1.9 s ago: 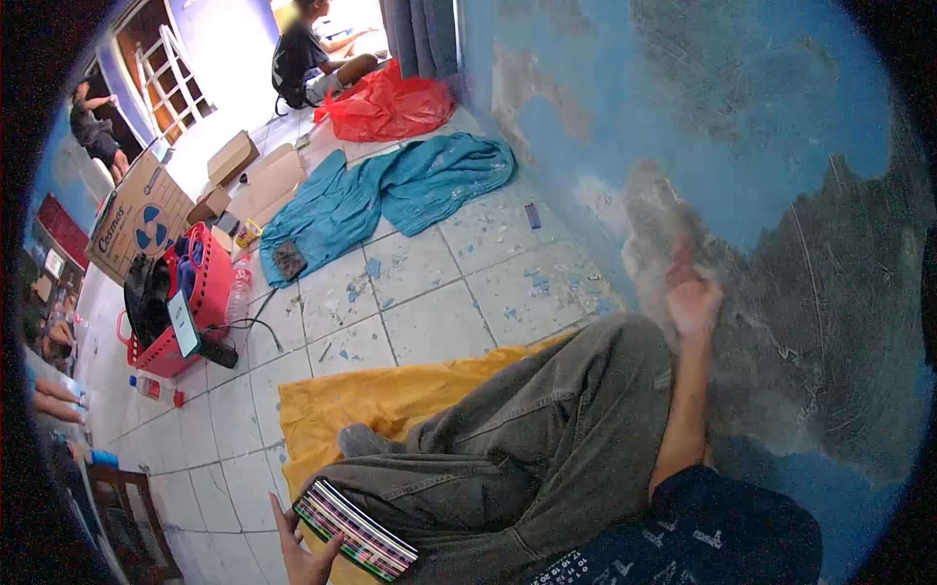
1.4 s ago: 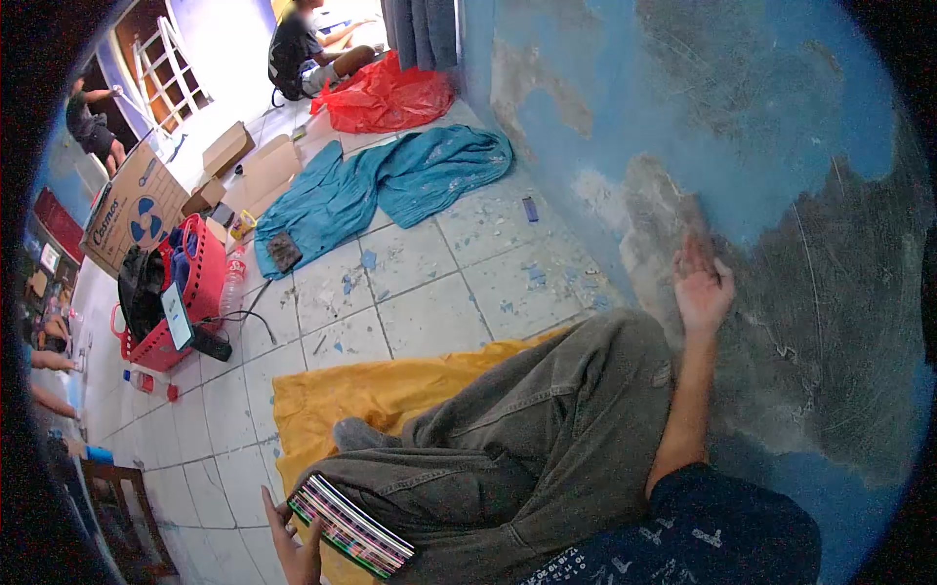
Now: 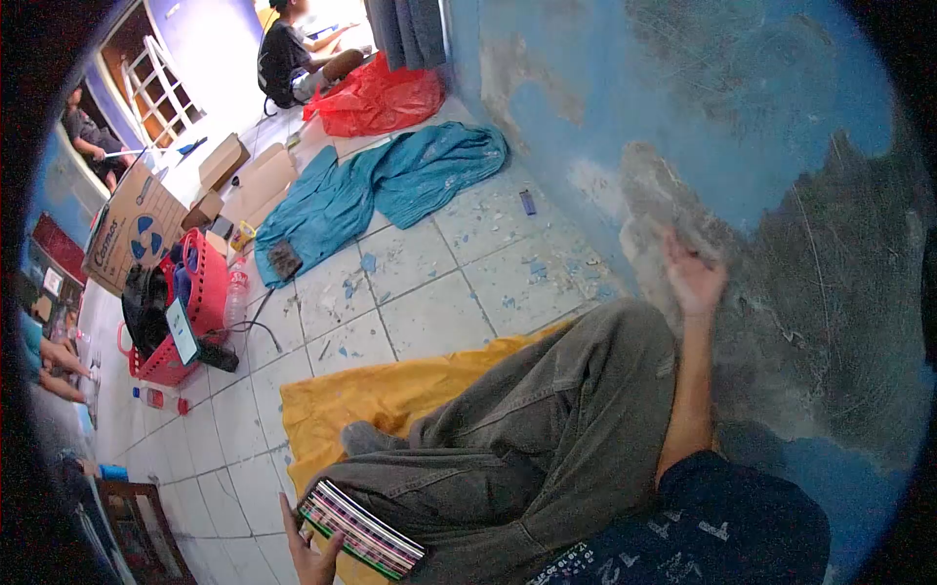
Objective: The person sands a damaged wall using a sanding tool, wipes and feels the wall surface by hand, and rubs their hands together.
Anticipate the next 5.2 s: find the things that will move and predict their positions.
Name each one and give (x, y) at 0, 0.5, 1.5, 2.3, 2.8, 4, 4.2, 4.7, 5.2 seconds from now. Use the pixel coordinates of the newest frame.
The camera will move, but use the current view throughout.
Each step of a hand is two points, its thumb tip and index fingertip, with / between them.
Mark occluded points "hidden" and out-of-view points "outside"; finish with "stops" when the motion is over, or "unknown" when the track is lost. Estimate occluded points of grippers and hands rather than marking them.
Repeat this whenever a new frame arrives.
folded gray sandpaper: (685, 240) (681, 241) (670, 250) (668, 243) (665, 242) (664, 242) (663, 241) (660, 241) (674, 255)
smartphone with striped screen: (360, 529) (362, 528) (362, 531) (360, 526) (360, 529) (364, 523) (343, 520) stops
left hand: (340, 532)/(288, 496) (345, 532)/(284, 497) (358, 542)/(285, 497) (310, 500)/(260, 489) (342, 505)/(261, 495) (357, 564)/(310, 511) (356, 563)/(301, 533) stops
right hand: (714, 247)/(687, 225) (703, 248)/(678, 233) (697, 251)/(680, 236) (699, 250)/(678, 234) (695, 253)/(672, 239) (691, 253)/(676, 237) (693, 252)/(673, 238) (698, 253)/(665, 243) (690, 252)/(669, 242)

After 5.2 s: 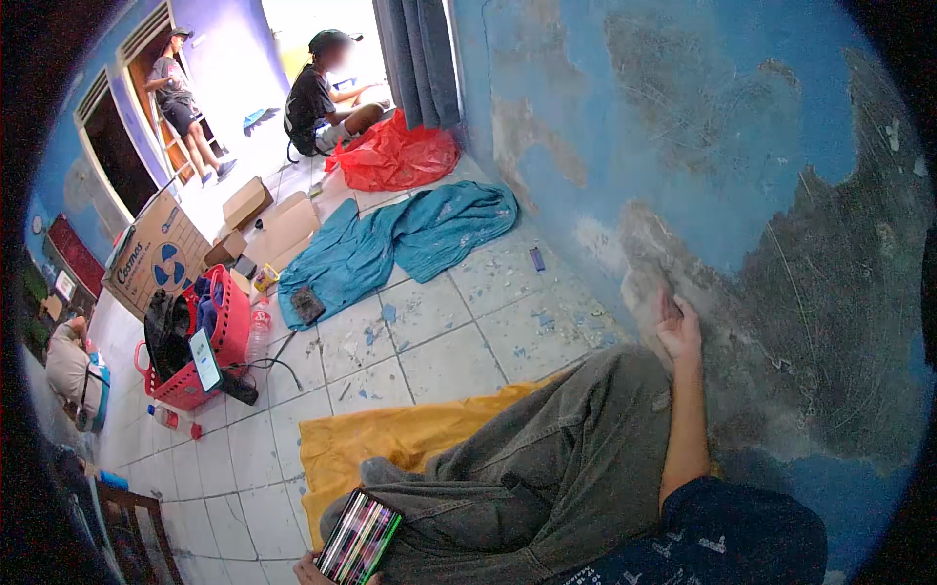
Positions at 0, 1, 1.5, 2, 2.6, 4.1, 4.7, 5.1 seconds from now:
folded gray sandpaper: (669, 301) (650, 239) (667, 209) (647, 235) (651, 237) (647, 229) stops
left hand: (370, 577)/(316, 553) (566, 420)/(564, 398) (554, 416)/(551, 401) (557, 416)/(555, 402) (584, 440)/(571, 405) stops
right hand: (683, 297)/(664, 290) (667, 237)/(648, 226) (685, 239)/(667, 213) (668, 245)/(647, 233) (669, 248)/(652, 234) stops

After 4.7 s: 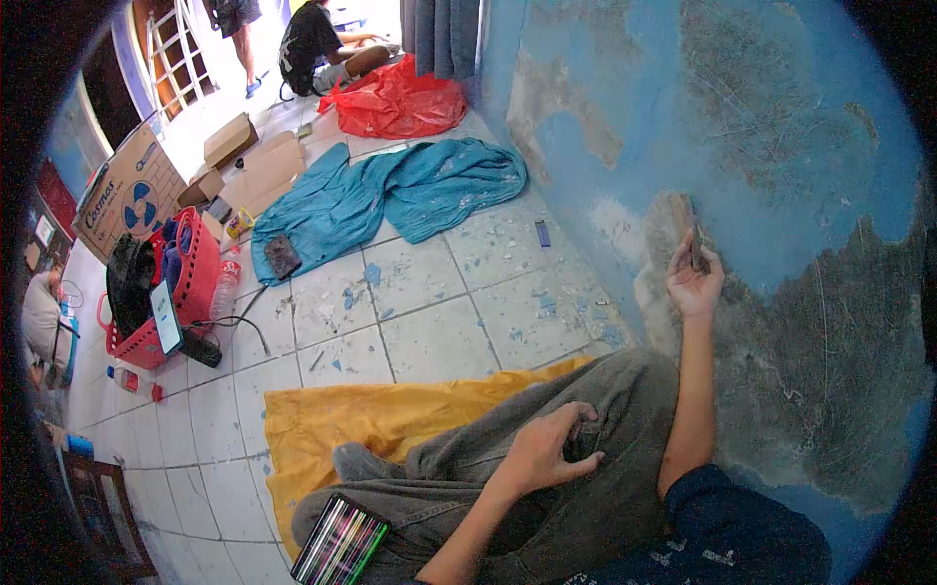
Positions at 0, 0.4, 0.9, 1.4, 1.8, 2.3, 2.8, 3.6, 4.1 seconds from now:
left hand: (601, 456)/(592, 417) (601, 456)/(593, 415) (439, 561)/(411, 526) outside/(301, 567) outside/(305, 569) (327, 567)/(276, 546) (328, 561)/(277, 541) (321, 561)/(271, 538) (322, 561)/(270, 536)

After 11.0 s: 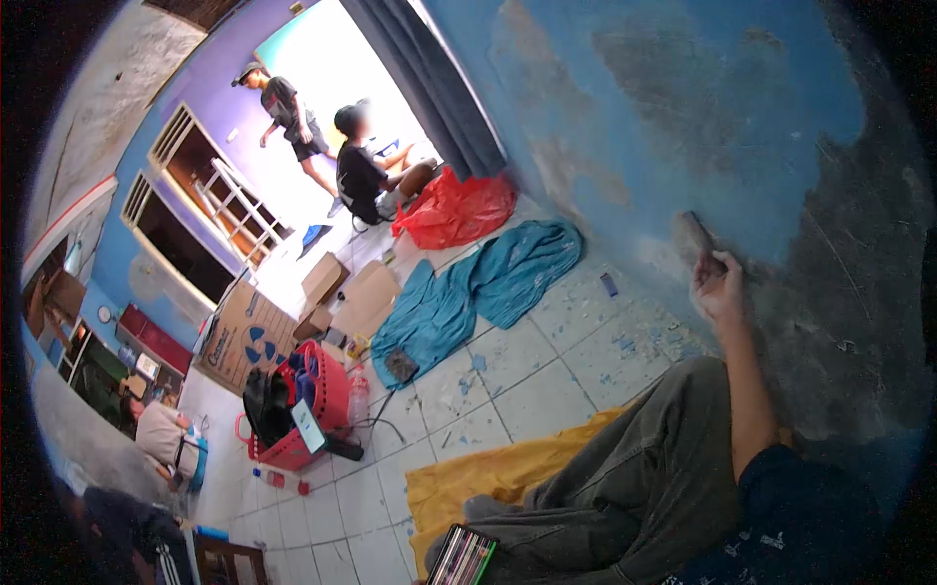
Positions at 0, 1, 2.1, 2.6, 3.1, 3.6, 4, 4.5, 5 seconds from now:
folded gray sandpaper: hidden (697, 240) (694, 248) (695, 248) (696, 243) (706, 251) (694, 252) (700, 256) (713, 229)

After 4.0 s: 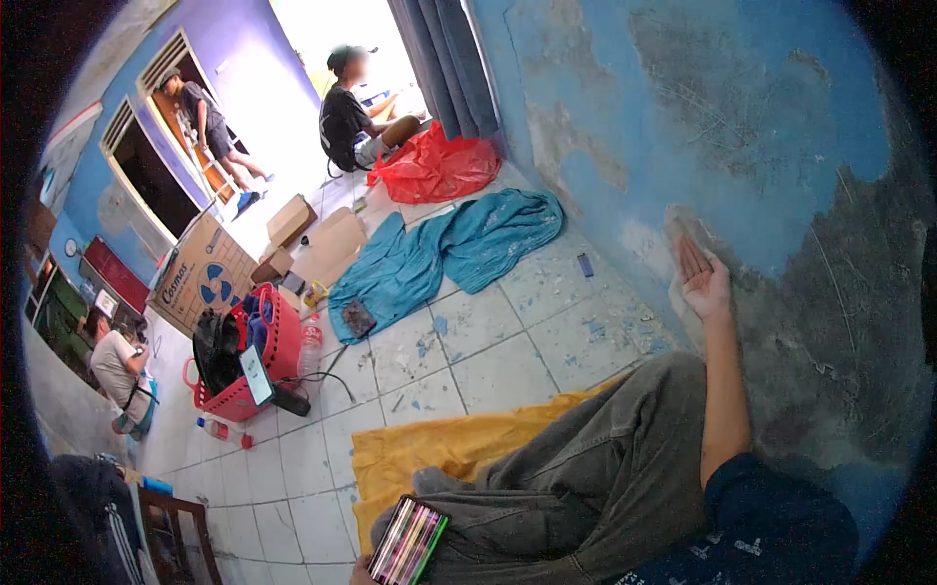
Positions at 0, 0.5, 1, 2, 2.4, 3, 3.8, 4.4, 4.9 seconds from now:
folded gray sandpaper: (688, 247) (691, 253) (711, 228) (710, 226) (709, 236) (712, 235) (701, 243) (710, 236) (693, 265)
left hand: (418, 581)/(376, 558) (581, 471)/(579, 433) (565, 426)/(561, 409) (550, 423)/(545, 408) stops
right hand: (711, 250)/(695, 244) (710, 249)/(692, 241) (712, 246)/(700, 231) (716, 242)/(697, 231) (721, 242)/(700, 233) (723, 243)/(693, 233) (724, 248)/(707, 236) (730, 249)/(714, 237) (704, 258)/(692, 256)

